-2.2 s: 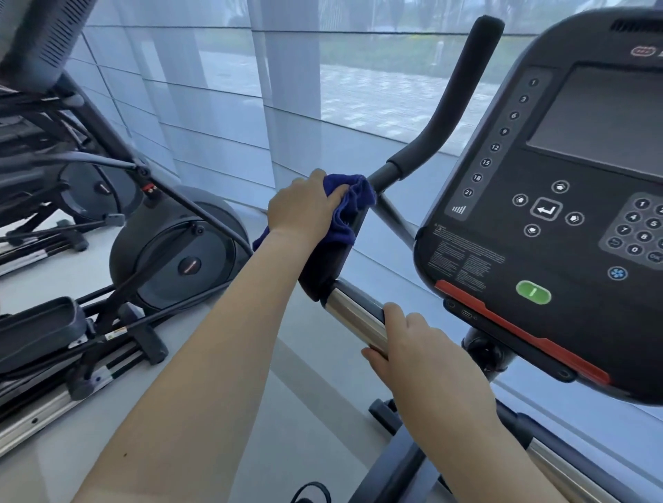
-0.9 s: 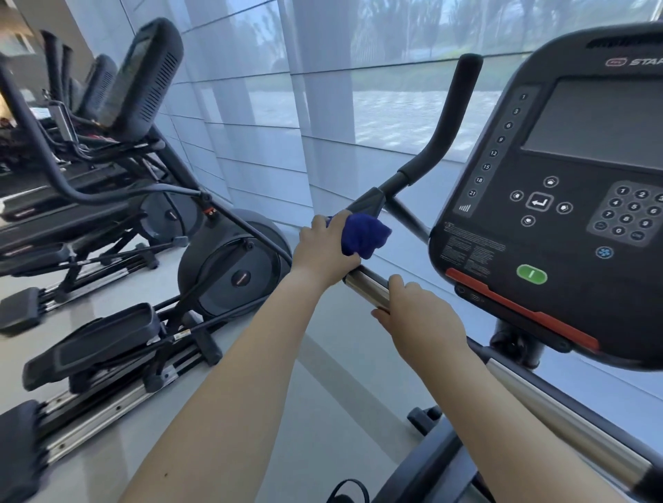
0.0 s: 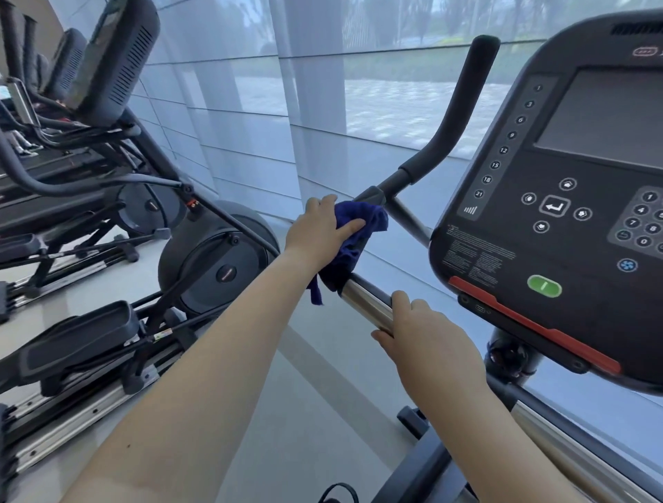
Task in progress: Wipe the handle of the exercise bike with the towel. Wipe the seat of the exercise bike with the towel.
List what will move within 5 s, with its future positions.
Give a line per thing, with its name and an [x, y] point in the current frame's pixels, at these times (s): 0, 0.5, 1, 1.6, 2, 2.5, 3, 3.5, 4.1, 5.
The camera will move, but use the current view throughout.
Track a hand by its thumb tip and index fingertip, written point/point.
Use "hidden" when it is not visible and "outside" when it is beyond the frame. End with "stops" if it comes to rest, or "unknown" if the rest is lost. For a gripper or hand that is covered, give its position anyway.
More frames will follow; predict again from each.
blue towel: [352, 228] [387, 184] [379, 198] [359, 237] [346, 273] [346, 280] [341, 294] [346, 289] [316, 345] outside
left hand: [359, 218]/[333, 195] [390, 176]/[368, 167] [375, 200]/[359, 188] [353, 238]/[337, 222] [342, 274]/[331, 253] [358, 293]/[325, 241] [327, 273]/[327, 226] [333, 273]/[324, 264] [317, 322]/[308, 315] outside
right hand: [373, 320]/[399, 316] [370, 317]/[392, 297] [374, 317]/[398, 310] [377, 321]/[400, 312] [374, 322]/[404, 311] [356, 260]/[366, 243] [373, 264]/[375, 258] [380, 257]/[379, 249] [368, 324]/[380, 296] outside

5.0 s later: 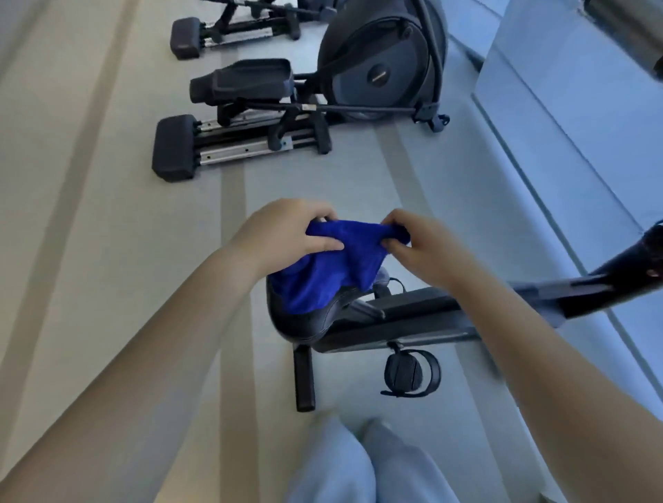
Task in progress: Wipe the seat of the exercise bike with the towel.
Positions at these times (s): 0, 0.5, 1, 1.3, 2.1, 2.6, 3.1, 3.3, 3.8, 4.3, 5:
blue towel: [334, 261] [303, 297] [299, 287] [299, 281] [301, 272] [301, 311] [295, 259] [300, 256] [291, 263] [296, 310] [301, 315]
left hand: [345, 243]/[340, 233] [298, 276]/[296, 270] [329, 285]/[298, 254] [325, 277]/[301, 245] [320, 266]/[301, 242] [326, 317]/[296, 285] [295, 245]/[274, 237] [295, 238]/[277, 234] [289, 243]/[282, 248] [300, 310]/[262, 299] [330, 313]/[304, 285]
right hand: [390, 241]/[381, 237] [339, 265]/[335, 261] [362, 261]/[375, 256] [354, 296]/[367, 261] [363, 296]/[365, 265] stops

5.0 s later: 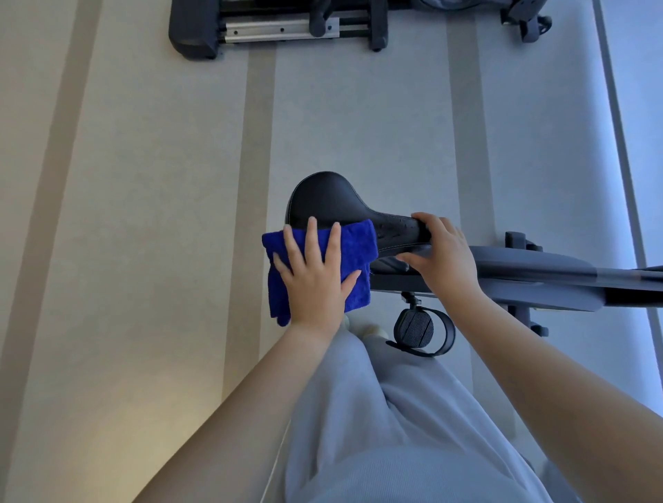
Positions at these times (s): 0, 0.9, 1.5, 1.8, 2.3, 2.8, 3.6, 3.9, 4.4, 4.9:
blue towel: [321, 265] [350, 228] [353, 234] [382, 240] [377, 219] [394, 215] [362, 259] [401, 237] [399, 221] [375, 215]
left hand: [355, 269]/[330, 229] [404, 241]/[403, 191] [300, 254]/[291, 206] [334, 223]/[327, 189] [333, 219]/[333, 184] [330, 219]/[333, 182] [326, 220]/[334, 182] [328, 220]/[335, 184] [325, 219]/[332, 182] [313, 246]/[307, 211]
right hand: [399, 255]/[413, 216] [423, 253]/[440, 217] [314, 223]/[345, 188] [368, 219]/[395, 207] [371, 185]/[388, 214] [417, 195]/[414, 224] [365, 257]/[381, 263] [413, 226]/[445, 247] [394, 198]/[407, 210] [365, 211]/[383, 209]

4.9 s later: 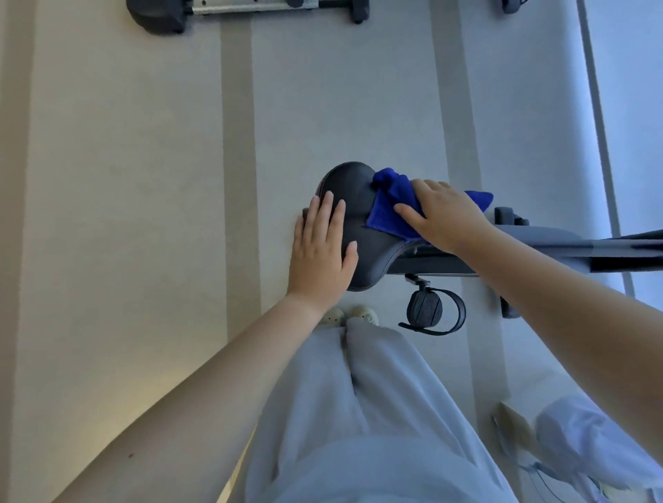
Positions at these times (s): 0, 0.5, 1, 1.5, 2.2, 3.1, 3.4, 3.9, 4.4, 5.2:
blue towel: [406, 205] [339, 180] [373, 180] [357, 186] [360, 183] [350, 253] [354, 248] [354, 240] [350, 229] [354, 239]
left hand: [348, 241]/[337, 204] [335, 254]/[319, 221] [364, 176]/[359, 155] [346, 194]/[336, 187] [376, 198]/[350, 158] [375, 279]/[327, 254] [390, 279]/[343, 230] [384, 256]/[354, 208] [379, 221]/[352, 177] [382, 251]/[363, 202]
right hand: [397, 202]/[412, 198] [331, 169]/[337, 167] [384, 180]/[390, 152] [380, 195]/[375, 159] [399, 224]/[411, 205] [398, 242]/[405, 200] [398, 242]/[406, 200] [398, 242]/[410, 198] stops

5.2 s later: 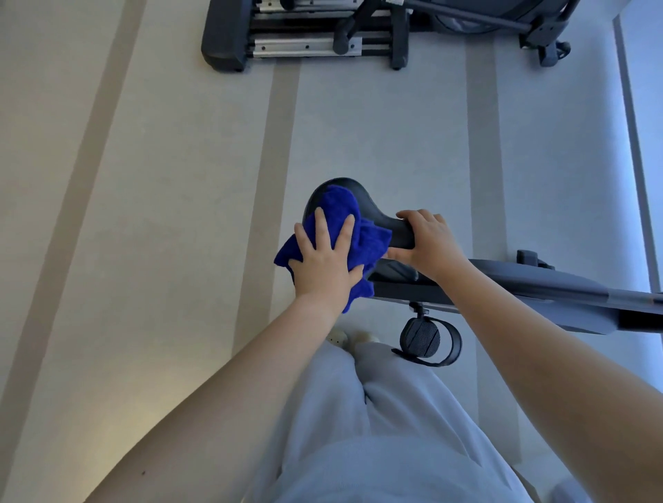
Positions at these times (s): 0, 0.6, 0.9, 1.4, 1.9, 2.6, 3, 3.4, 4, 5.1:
blue towel: [335, 245] [341, 222] [338, 240] [344, 218] [346, 236] [352, 243] [367, 241] [372, 235] [384, 239] [350, 223]
left hand: [361, 260]/[346, 211] [365, 214]/[353, 177] [364, 254]/[357, 206] [369, 204]/[360, 176] [361, 246]/[355, 194] [340, 245]/[342, 208] [342, 253]/[318, 201] [338, 281]/[316, 219] [339, 279]/[315, 216] [335, 281]/[275, 235]
right hand: [377, 253]/[398, 216] [379, 254]/[399, 214] [378, 254]/[399, 215] [378, 254]/[401, 211] [380, 251]/[405, 195] [378, 244]/[371, 214] [356, 249]/[358, 206] [369, 229]/[389, 204] [377, 243]/[393, 213] [328, 216]/[346, 169]

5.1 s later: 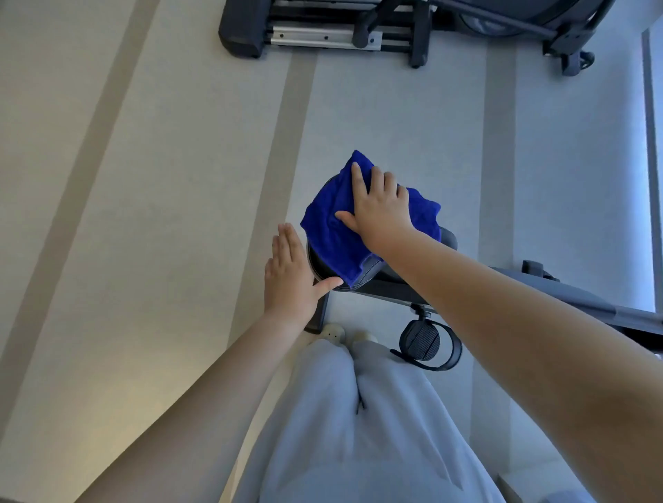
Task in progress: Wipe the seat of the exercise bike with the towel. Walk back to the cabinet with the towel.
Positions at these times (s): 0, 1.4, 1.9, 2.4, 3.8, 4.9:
blue towel: [360, 218] [404, 236] [363, 237] [354, 236] outside outside
left hand: [341, 276]/[284, 224] [422, 237]/[430, 201] [359, 242]/[356, 218] [329, 197]/[324, 192] outside outside
right hand: [339, 209]/[361, 162] [434, 247]/[441, 213] [377, 248]/[379, 223] [390, 227]/[392, 201] outside outside

